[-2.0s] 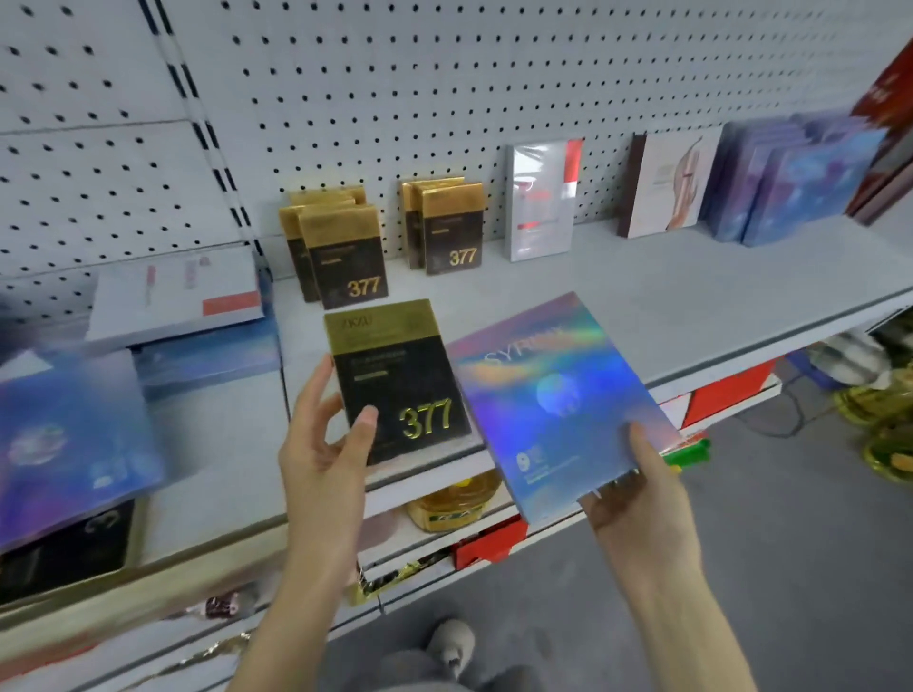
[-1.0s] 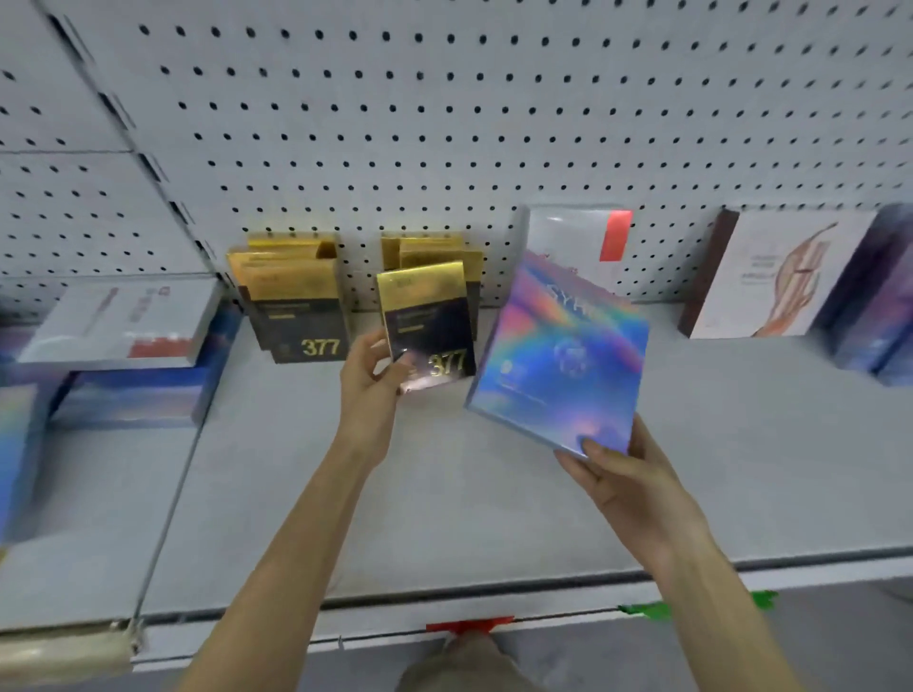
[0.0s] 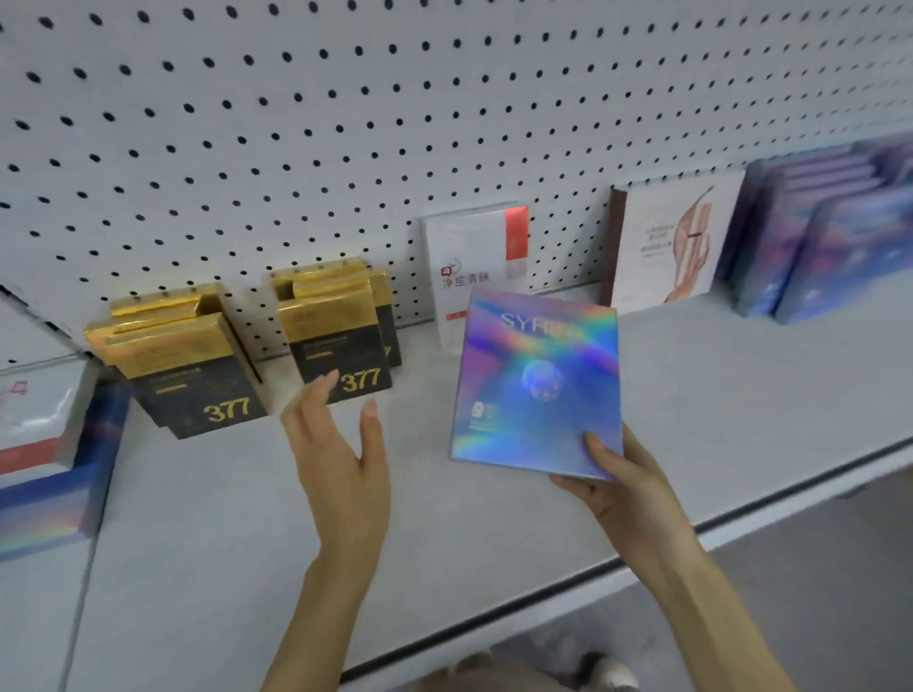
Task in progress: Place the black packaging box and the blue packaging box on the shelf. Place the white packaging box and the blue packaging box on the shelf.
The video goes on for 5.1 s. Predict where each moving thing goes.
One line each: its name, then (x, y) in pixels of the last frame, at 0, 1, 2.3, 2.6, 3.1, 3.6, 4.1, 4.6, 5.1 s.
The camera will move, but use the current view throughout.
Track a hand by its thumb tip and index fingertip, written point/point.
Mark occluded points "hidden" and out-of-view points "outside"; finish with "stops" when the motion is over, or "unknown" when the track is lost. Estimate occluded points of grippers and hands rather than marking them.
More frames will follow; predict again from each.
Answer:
blue holographic SYRINX box: (538, 382) outside outside outside hidden hidden hidden hidden hidden
left hand: (366, 398)/(334, 370) outside outside outside outside outside outside unknown
right hand: (575, 441)/(567, 403) outside outside outside outside outside outside unknown

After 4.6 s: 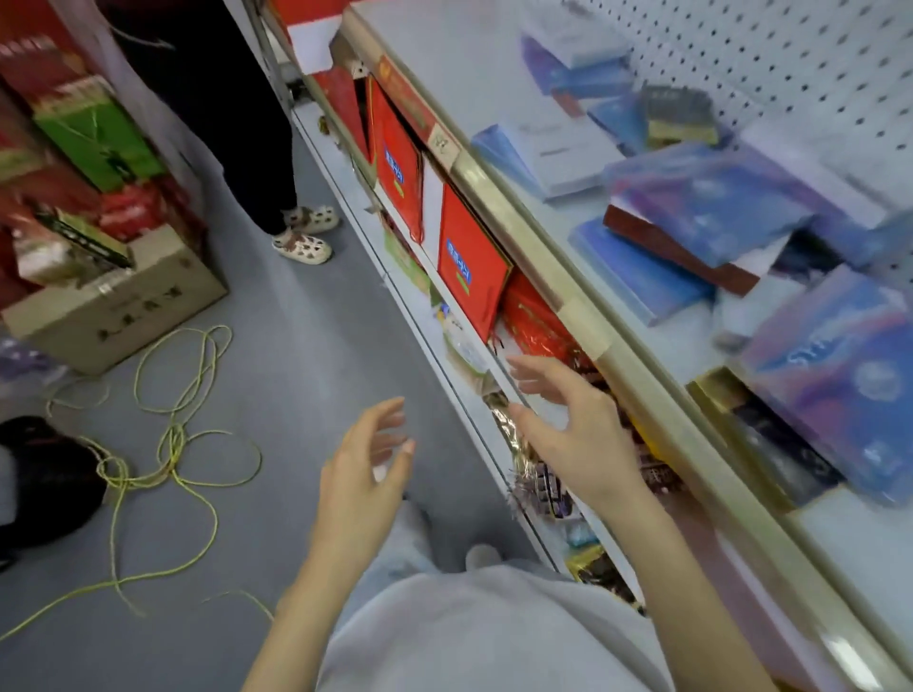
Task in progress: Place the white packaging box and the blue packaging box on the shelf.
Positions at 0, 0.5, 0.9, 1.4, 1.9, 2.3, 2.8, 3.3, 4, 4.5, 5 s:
white box with red corner: (559, 154) (559, 154) (559, 154) (562, 148) (550, 121) (505, 33) (461, 31) (472, 66) (497, 106) (556, 377) outside
blue holographic SYRINX box: (499, 154) (499, 154) (499, 154) (499, 154) (499, 154) (499, 154) (549, 164) (524, 129) (559, 250) outside outside
left hand: (408, 447)/(413, 408) (322, 183)/(331, 142) (388, 144)/(402, 114) (490, 113)/(512, 90) (510, 89)/(524, 70) (489, 6)/(503, 2) (461, 1)/(467, 9) (470, 56)/(477, 56) (505, 87)/(513, 91) (547, 356)/(588, 349) outside
right hand: (513, 409)/(503, 360) (418, 204)/(416, 158) (498, 154)/(508, 124) (556, 163)/(607, 173) (548, 114)/(580, 135) (478, 21)/(508, 48) (526, 149)/(574, 194) (518, 123)/(539, 141) (474, 271)/(504, 241) outside outside

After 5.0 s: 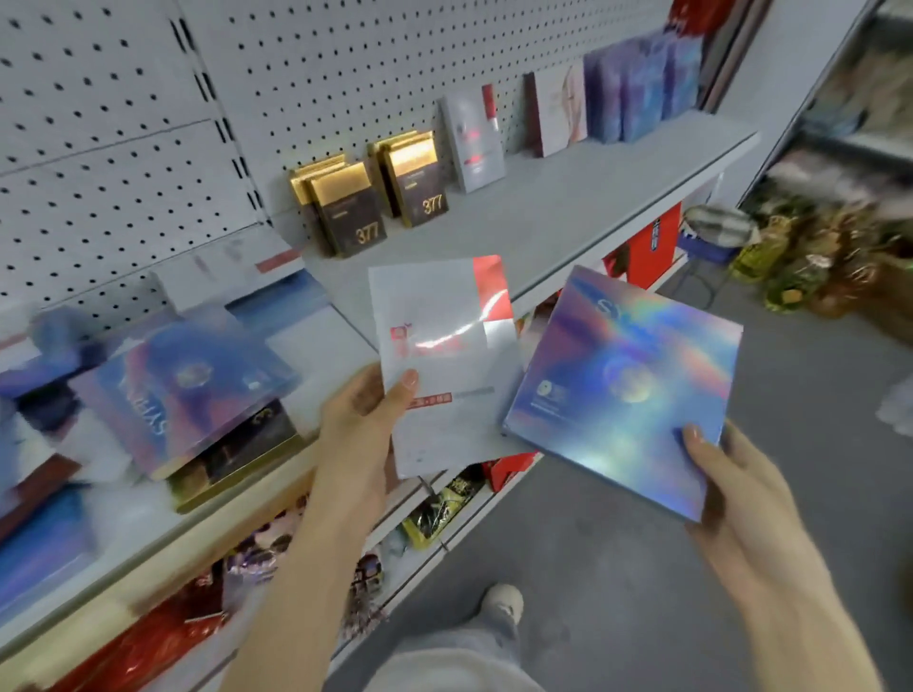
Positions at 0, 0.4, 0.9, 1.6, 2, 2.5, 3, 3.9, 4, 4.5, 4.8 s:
white box with red corner: (448, 362) (540, 246) (634, 179) (534, 166) (498, 137) (493, 137) (504, 132) stops
blue holographic SYRINX box: (625, 388) (690, 254) (744, 162) (619, 140) (593, 114) (599, 115) (673, 104) (705, 69) (705, 65) (709, 62) (720, 60)
left hand: (414, 377)/(418, 366) (511, 252)/(516, 242) (619, 194)/(615, 185) (526, 178)/(518, 171) (492, 151)/(490, 141) (487, 151)/(476, 152) (650, 113)/(635, 113) (688, 86)/(671, 79) (696, 81)/(680, 65) (696, 95)/(696, 57) (720, 115)/(703, 99)
right hand: (684, 434)/(667, 398) (738, 277)/(727, 256) (777, 177)/(764, 160) (645, 142)/(630, 140) (621, 112)/(606, 114) (622, 122)/(615, 115) (686, 120)/(676, 121) (704, 89)/(702, 78) (700, 89)/(697, 78) (708, 99)/(708, 70) (734, 107)/(722, 92)

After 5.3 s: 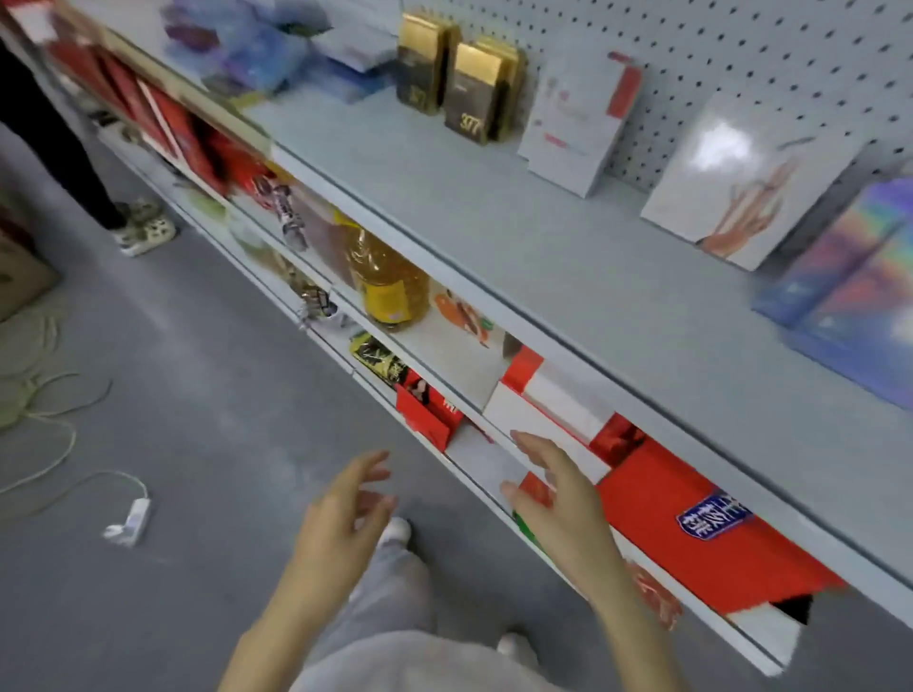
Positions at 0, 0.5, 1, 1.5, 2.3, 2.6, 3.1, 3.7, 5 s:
blue holographic SYRINX box: hidden hidden (198, 2) (198, 2) (198, 2) (198, 2) (198, 2) outside outside
left hand: (390, 498)/(397, 456) (64, 304)/(62, 274) (102, 211)/(98, 185) (72, 103)/(63, 74) (78, 17)/(82, 5) outside outside outside outside
right hand: (500, 483)/(507, 432) (229, 297)/(231, 271) (149, 180)/(149, 158) (103, 73)/(98, 54) (121, 25)/(114, 3) (141, 0)/outside outside outside outside

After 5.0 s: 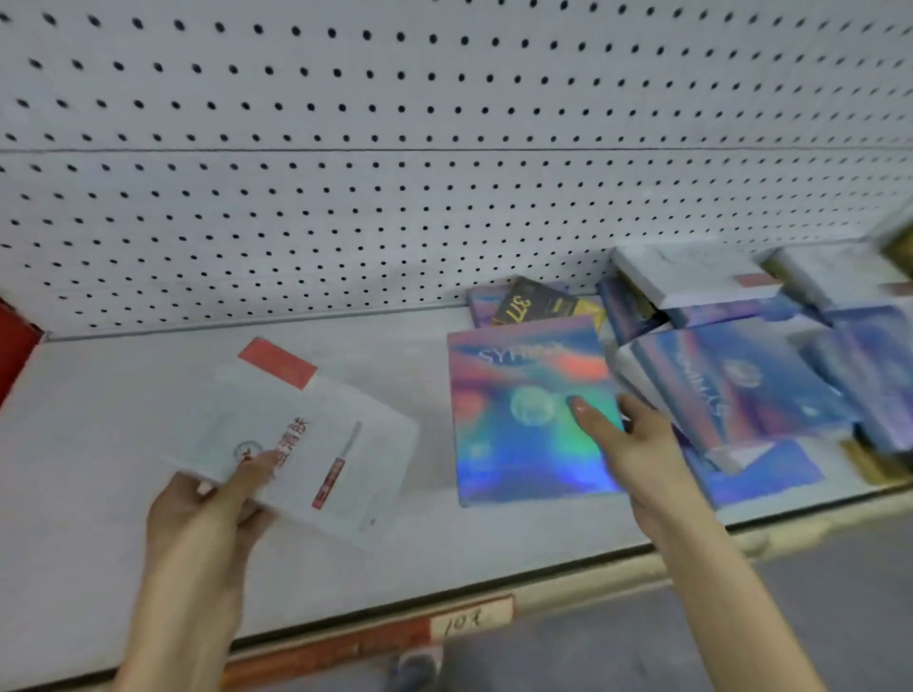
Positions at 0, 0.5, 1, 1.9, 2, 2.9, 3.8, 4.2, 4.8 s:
white box with red corner: (297, 442) outside outside outside outside outside stops
blue holographic SYRINX box: (535, 411) outside outside outside outside outside outside outside outside
left hand: (267, 453)/(245, 454) outside outside outside outside outside outside outside outside
right hand: (573, 404)/(589, 421) outside outside outside outside outside outside outside outside

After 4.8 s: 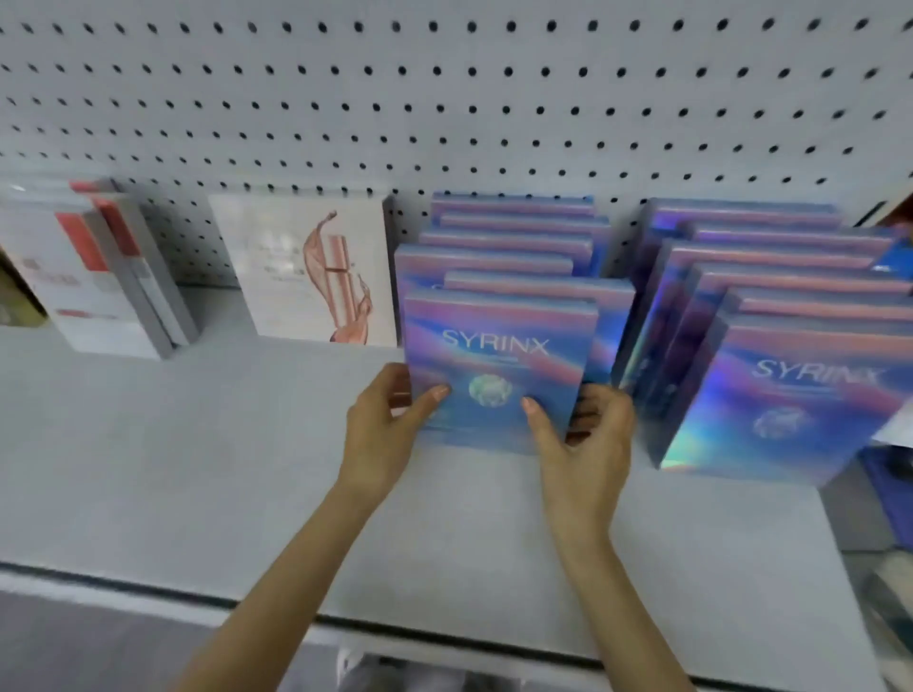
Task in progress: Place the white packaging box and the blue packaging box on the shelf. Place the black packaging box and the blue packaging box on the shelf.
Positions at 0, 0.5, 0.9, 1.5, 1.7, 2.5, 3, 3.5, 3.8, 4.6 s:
blue holographic SYRINX box: (495, 374) (451, 401) hidden hidden hidden hidden hidden hidden hidden hidden
left hand: (441, 390)/(429, 387) (244, 540)/(225, 497) outside outside outside outside outside outside outside outside
right hand: (527, 400)/(577, 395) (383, 537)/(425, 485) outside outside outside outside outside outside outside outside

